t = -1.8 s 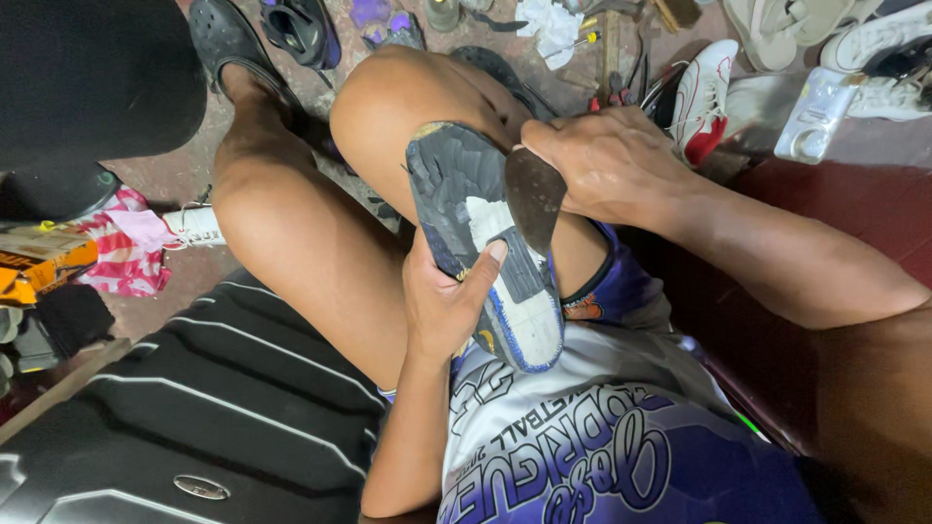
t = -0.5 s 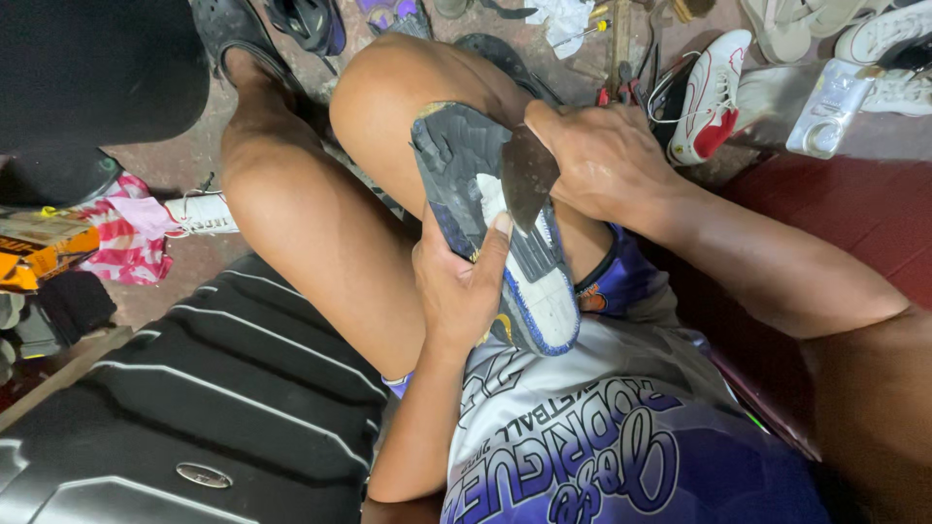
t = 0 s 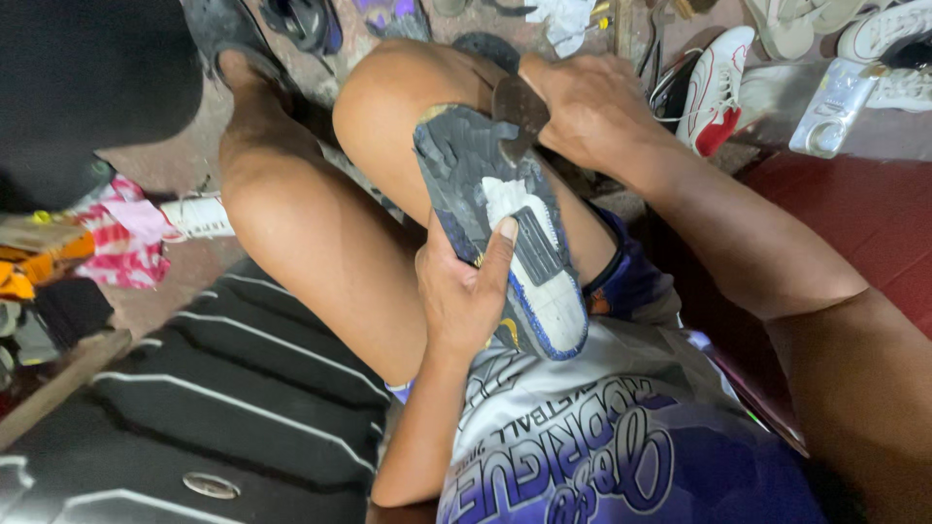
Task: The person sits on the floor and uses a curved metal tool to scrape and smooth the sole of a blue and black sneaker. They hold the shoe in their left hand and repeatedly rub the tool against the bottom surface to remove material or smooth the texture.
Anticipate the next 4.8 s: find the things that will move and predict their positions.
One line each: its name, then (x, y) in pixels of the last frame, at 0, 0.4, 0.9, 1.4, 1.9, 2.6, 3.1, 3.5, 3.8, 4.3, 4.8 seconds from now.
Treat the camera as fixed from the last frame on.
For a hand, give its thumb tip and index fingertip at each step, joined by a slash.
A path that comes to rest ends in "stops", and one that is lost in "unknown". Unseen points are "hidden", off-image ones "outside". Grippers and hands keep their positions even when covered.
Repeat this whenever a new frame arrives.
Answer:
blue and black sneaker: (499, 230) (500, 234) (497, 229) (495, 231) (497, 228) (494, 244) (498, 255) (502, 256) (481, 253) (489, 245) (472, 240)
curved metal knife: (520, 108) (529, 166) (513, 135) (514, 167) (502, 114) (509, 101) (550, 84) (537, 88) (539, 99) (541, 84) (531, 82)
left hand: (510, 220)/(481, 192) (508, 223)/(480, 193) (505, 218)/(476, 190) (496, 224)/(465, 183) (502, 219)/(474, 187) (500, 232)/(475, 199) (493, 207)/(438, 138) (481, 146)/(470, 132) (375, 120)/(399, 128) (481, 220)/(450, 160) (411, 179)/(394, 147)
right hand: (544, 109)/(533, 79) (527, 169)/(541, 120) (541, 141)/(528, 95) (554, 170)/(543, 122) (537, 113)/(525, 77) (536, 113)/(529, 80) (505, 134)/(499, 132) (494, 141)/(491, 153) (493, 165)/(489, 157) (502, 140)/(496, 128) (496, 157)/(499, 147)

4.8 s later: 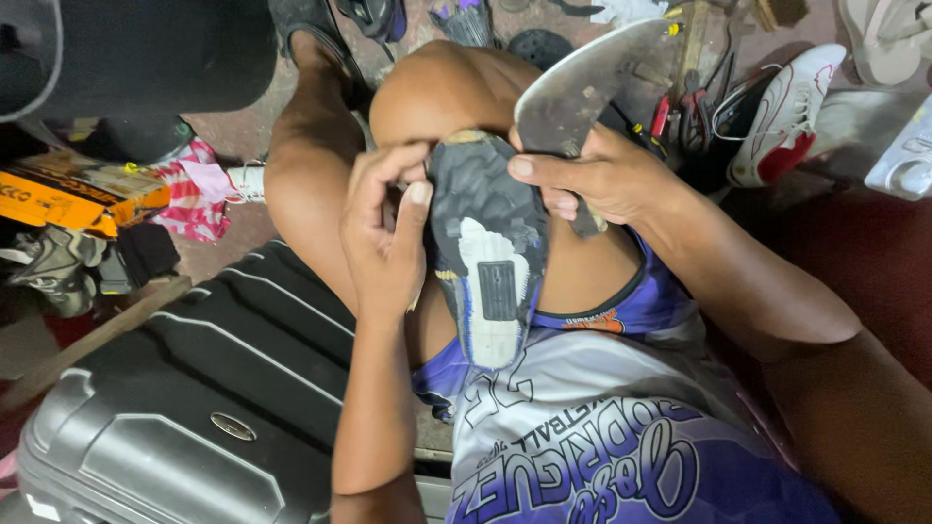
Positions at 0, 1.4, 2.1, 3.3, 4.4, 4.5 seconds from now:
blue and black sneaker: (488, 247) (399, 257) (390, 194) (390, 170) (387, 274) (398, 282)
curved metal knife: (565, 99) (483, 131) (518, 141) (521, 126) (511, 177) (507, 163)
left hand: (435, 184)/(423, 152) (409, 267)/(327, 186) (279, 188)/(331, 133) (293, 186)/(307, 159) (251, 250)/(300, 206) (259, 244)/(310, 198)
right hand: (521, 169)/(526, 159) (434, 176)/(420, 186) (493, 178)/(483, 156) (500, 166)/(490, 176) (492, 176)/(481, 199) (488, 159)/(476, 173)

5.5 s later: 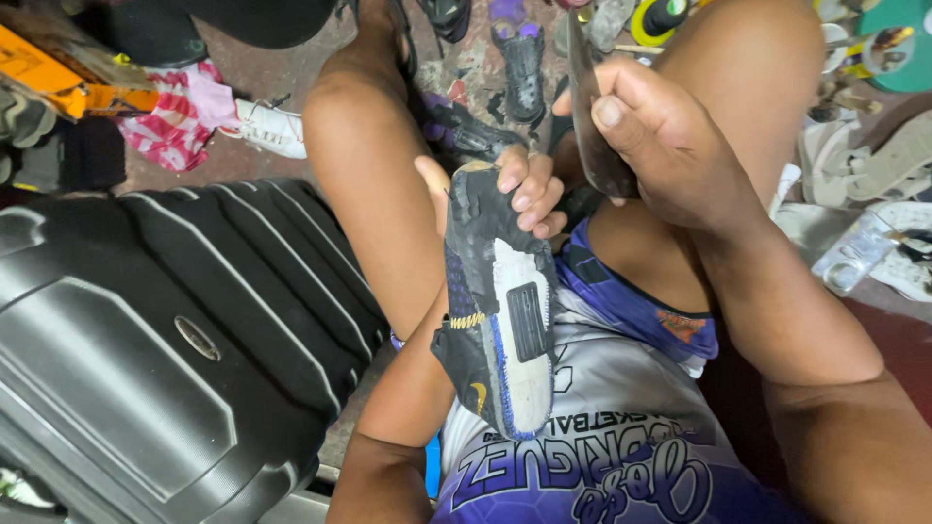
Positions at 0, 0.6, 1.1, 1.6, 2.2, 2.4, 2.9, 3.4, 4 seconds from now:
curved metal knife: (590, 116) (587, 119) (591, 123) (521, 160) (492, 147) (484, 132) (477, 156) (493, 163) (485, 164)
left hand: (424, 152)/(502, 195) (436, 157)/(516, 169) (472, 209)/(535, 146) (455, 136)/(514, 165) (405, 133)/(468, 149) (436, 146)/(497, 169) (445, 139)/(500, 173) (447, 137)/(497, 176) (456, 140)/(496, 186)
right hand: (602, 110)/(568, 119) (594, 99)/(562, 117) (609, 104)/(579, 98) (531, 150)/(543, 125) (495, 138)/(479, 80) (491, 123)/(476, 73) (478, 154)/(457, 96) (500, 159)/(479, 102) (494, 153)/(469, 105)

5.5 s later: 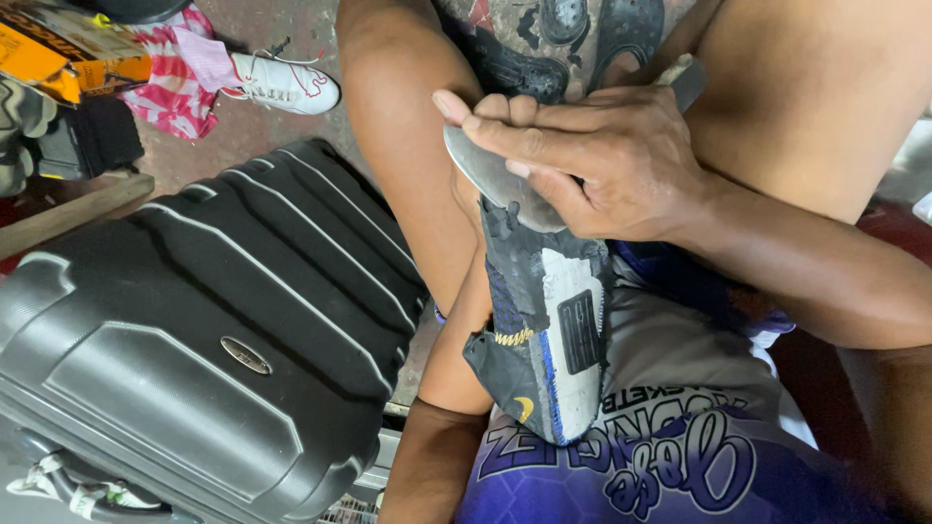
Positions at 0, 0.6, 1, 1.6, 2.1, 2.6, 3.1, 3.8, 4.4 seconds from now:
blue and black sneaker: (542, 309) (548, 313) (538, 307) (538, 313) (530, 306) (538, 307) (529, 310) (505, 310) (506, 259)
curved metal knife: (510, 183) (518, 173) (510, 183) (520, 207) (512, 212) (505, 193) (532, 236) (507, 212) (568, 164)
left hand: (456, 108)/(501, 173) (458, 123)/(503, 184) (437, 114)/(488, 168) (438, 111)/(493, 166) (429, 98)/(483, 154) (431, 107)/(483, 165) (427, 105)/(482, 165) (361, 126)/(432, 173) (327, 171)/(420, 147)
right hand: (526, 163)/(476, 128) (538, 153)/(496, 116) (527, 168)/(486, 127) (518, 175)/(481, 146) (533, 190)/(486, 171) (522, 160)/(475, 141) (541, 213)/(492, 209) (531, 209)/(474, 164) (529, 229)/(505, 132)

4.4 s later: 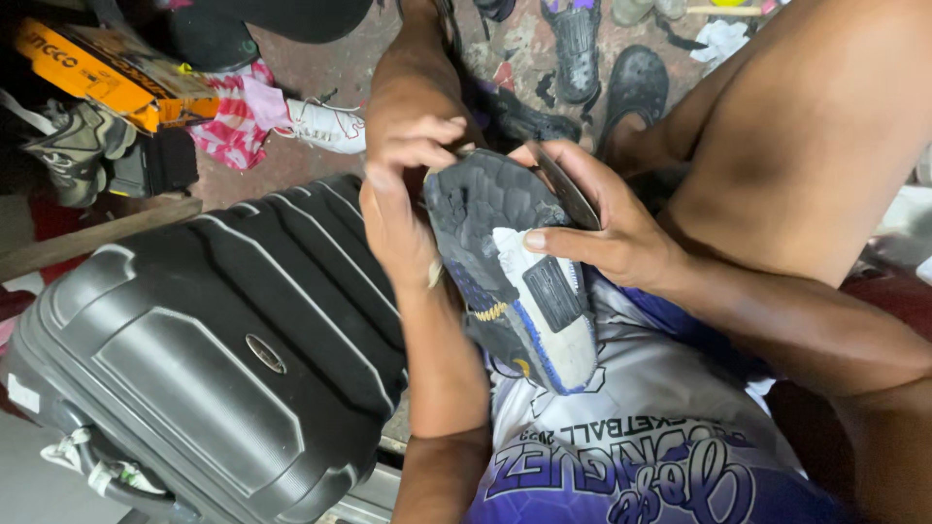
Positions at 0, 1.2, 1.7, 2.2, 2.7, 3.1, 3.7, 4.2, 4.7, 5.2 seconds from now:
blue and black sneaker: (510, 269) (506, 249) (505, 256) (501, 258) (472, 313) (486, 297) (502, 306) (499, 306) (510, 303) (502, 303)
curved metal knife: (568, 189) (565, 185) (599, 161) (587, 177) (602, 207) (536, 192) (519, 202) (527, 212) (548, 214) (539, 232)
left hand: (365, 177)/(442, 166) (343, 186)/(357, 142) (413, 169)/(464, 118) (417, 184)/(464, 131) (401, 210)/(485, 218) (423, 187)/(483, 185) (439, 188)/(494, 172) (462, 189)/(503, 193) (470, 186)/(521, 183) (467, 184)/(512, 193)
right hand: (531, 242)/(516, 160) (525, 242)/(518, 148) (566, 219)/(534, 130) (541, 248)/(531, 139) (571, 273)/(541, 156) (541, 181)/(525, 146) (523, 199)/(495, 151) (532, 199)/(502, 166) (551, 200)/(528, 164) (543, 220)/(518, 192)

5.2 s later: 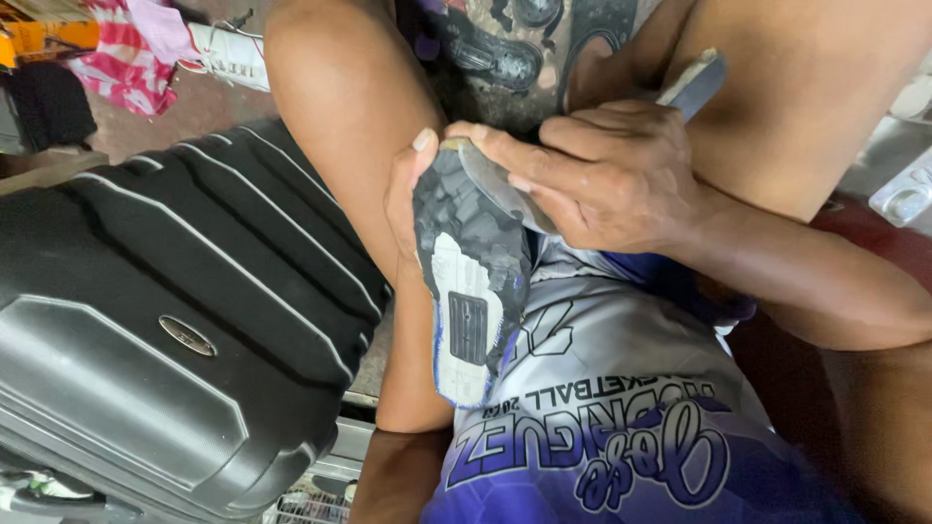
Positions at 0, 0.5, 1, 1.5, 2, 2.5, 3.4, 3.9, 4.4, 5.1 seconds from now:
blue and black sneaker: (470, 272) (481, 273) (468, 262) (484, 274) (467, 266) (454, 252) (454, 261) (477, 268) (459, 258) (462, 261)
curved metal knife: (510, 189) (513, 183) (520, 209) (506, 183) (514, 212) (566, 181) (496, 203) (506, 184) (507, 210) (508, 211)
left hand: (419, 132)/(474, 142) (426, 139)/(476, 142) (429, 124)/(487, 148) (439, 136)/(478, 137) (427, 123)/(482, 154) (398, 116)/(465, 139) (404, 131)/(454, 144) (420, 129)/(461, 143) stops
right hand: (514, 173)/(483, 140) (521, 163)/(489, 129) (522, 194)/(491, 166) (518, 165)/(479, 134) (515, 195)/(476, 168) (536, 197)/(505, 170) (504, 189)/(478, 149) (522, 164)/(482, 131) (512, 190)/(471, 165) (512, 191)/(472, 169)

